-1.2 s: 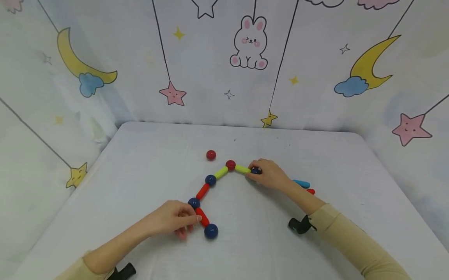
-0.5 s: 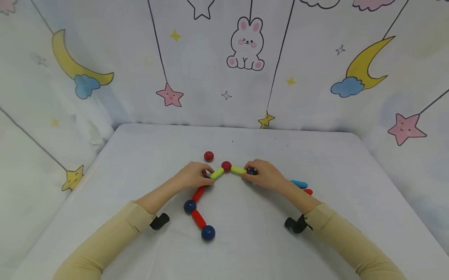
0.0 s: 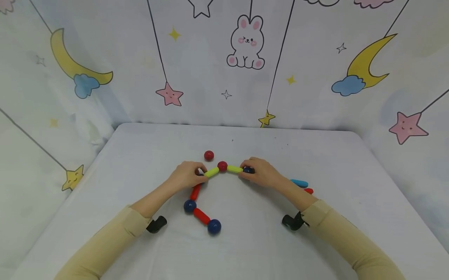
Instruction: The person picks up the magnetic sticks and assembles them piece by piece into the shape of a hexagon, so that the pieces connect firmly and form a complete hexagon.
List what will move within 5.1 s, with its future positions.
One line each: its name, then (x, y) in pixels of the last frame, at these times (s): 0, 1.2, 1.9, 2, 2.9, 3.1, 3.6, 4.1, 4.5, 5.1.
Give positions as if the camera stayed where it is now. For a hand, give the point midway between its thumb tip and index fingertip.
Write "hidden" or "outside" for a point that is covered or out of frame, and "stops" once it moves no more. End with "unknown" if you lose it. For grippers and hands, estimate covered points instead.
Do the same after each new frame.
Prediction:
magnetic stick and ball chain: (201, 177) (194, 199) (194, 199) (193, 199) (191, 202) (189, 204) (185, 208) (182, 213) (180, 216) (179, 217)
light blue magnetic stick: (300, 183) (300, 183) (298, 182) (299, 183) (244, 174) (239, 174) (232, 176) (227, 176) (223, 174) (222, 174)
left hand: (208, 177) (212, 179) (234, 172) (234, 172) (231, 172) (228, 174) (221, 174) (223, 176) (220, 175) (219, 175)
right hand: (241, 174) (234, 172) (292, 179) (299, 183) (243, 175) (239, 176) (233, 177) (231, 178) (229, 164) (211, 156)

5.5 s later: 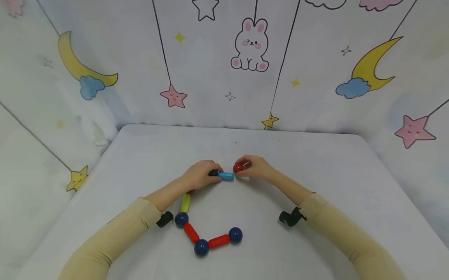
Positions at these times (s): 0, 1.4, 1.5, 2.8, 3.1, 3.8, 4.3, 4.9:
magnetic stick and ball chain: (182, 218) (185, 215) (186, 216) (186, 215) (186, 215) (189, 206) (199, 186) (200, 186)
light blue magnetic stick: (226, 176) (233, 176) (235, 177) (237, 176) (237, 178) (235, 174) (243, 170) (244, 174)
red magnetic ball: (239, 167) (245, 178) (245, 179) (246, 179) (246, 179) (248, 178) (252, 178) (253, 182)
red magnetic stick: (310, 196) (310, 196) (310, 196) (257, 186) (259, 188) (257, 189) (252, 193) (248, 197)
left hand: (223, 177) (235, 178) (240, 180) (245, 179) (244, 181) (237, 232) (240, 214) (241, 209)
right hand: (237, 169) (247, 180) (249, 180) (257, 187) (256, 184) (254, 189) (253, 192) (251, 196)

